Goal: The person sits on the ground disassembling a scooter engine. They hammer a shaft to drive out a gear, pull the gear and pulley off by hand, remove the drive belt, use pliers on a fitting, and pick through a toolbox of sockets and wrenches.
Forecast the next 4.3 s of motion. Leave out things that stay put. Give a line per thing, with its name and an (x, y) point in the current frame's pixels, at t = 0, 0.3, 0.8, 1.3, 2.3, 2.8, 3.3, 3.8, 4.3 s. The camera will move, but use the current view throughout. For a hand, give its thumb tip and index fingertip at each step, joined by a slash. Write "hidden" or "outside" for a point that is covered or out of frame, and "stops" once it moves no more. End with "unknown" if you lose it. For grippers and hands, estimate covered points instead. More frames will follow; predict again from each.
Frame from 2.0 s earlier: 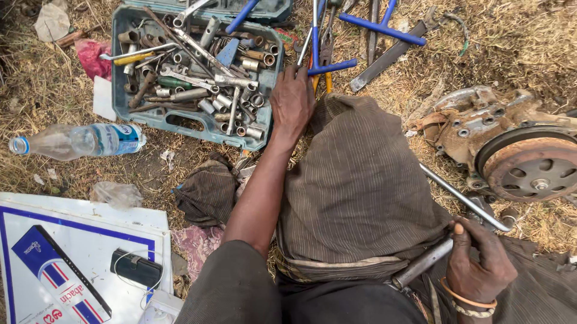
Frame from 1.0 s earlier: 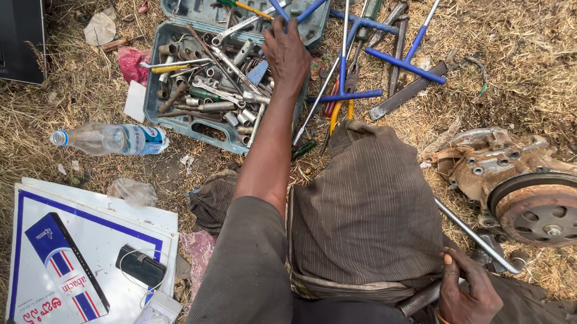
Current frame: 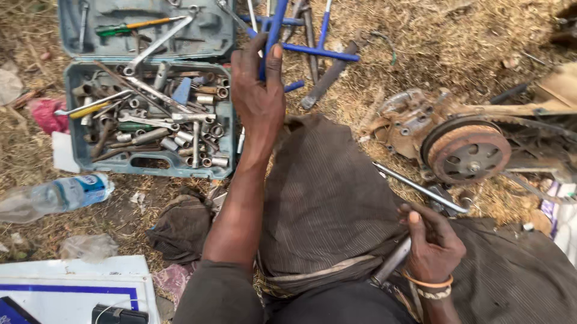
blue T-handle socket wrench: (251, 32) (392, 163) (493, 206) (350, 153) (175, 87) stops
chrome L-shaped socket handle: (420, 188) (420, 188) (420, 188) (420, 188) (455, 236) (520, 298) (439, 293) (444, 293) (495, 208)
large steel socket: (465, 200) (465, 200) (465, 200) (465, 200) (505, 233) outside (509, 267) (505, 268) (486, 184)
left hand: (277, 53)/(267, 41) (463, 243)/(454, 212) outside/(567, 311) unknown
right hand: (412, 212)/(414, 201) (509, 296)/(506, 216) (568, 301)/(565, 262) (474, 224)/(481, 220) (482, 240)/(522, 238) outside (530, 291)/(524, 275) (523, 286)/(517, 276) (493, 208)/(516, 200)

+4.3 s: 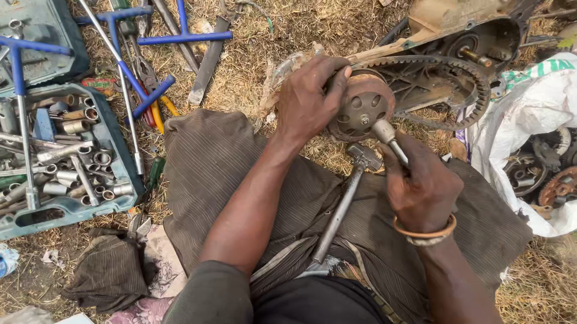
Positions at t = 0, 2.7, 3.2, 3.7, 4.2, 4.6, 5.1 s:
chrome L-shaped socket handle: (398, 153) hidden (395, 168) (399, 173) (399, 194) (414, 227) (417, 191)
small chrome socket: hidden hidden (18, 188) (43, 147) (180, 120) (377, 128) (170, 109)
left hand: (346, 73)/(345, 64) (88, 168)/(72, 163) (27, 189)/(12, 194) (47, 160)/(18, 148) (195, 136)/(176, 112) (373, 142)/(379, 121) (186, 117)/(165, 107)

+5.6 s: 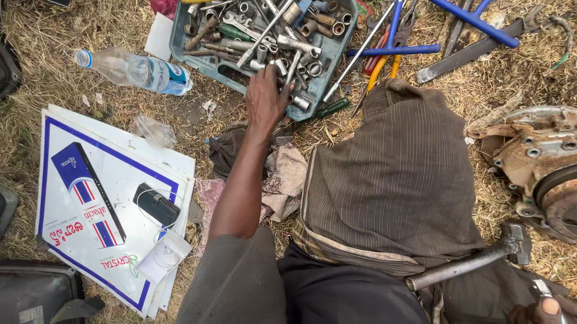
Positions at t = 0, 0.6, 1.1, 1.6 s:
chrome L-shaped socket handle: (543, 292) (535, 294) (528, 290) (514, 289)
left hand: (287, 82)/(277, 76) (292, 66)/(281, 47) (295, 76)/(293, 61) (315, 29)/(304, 21)

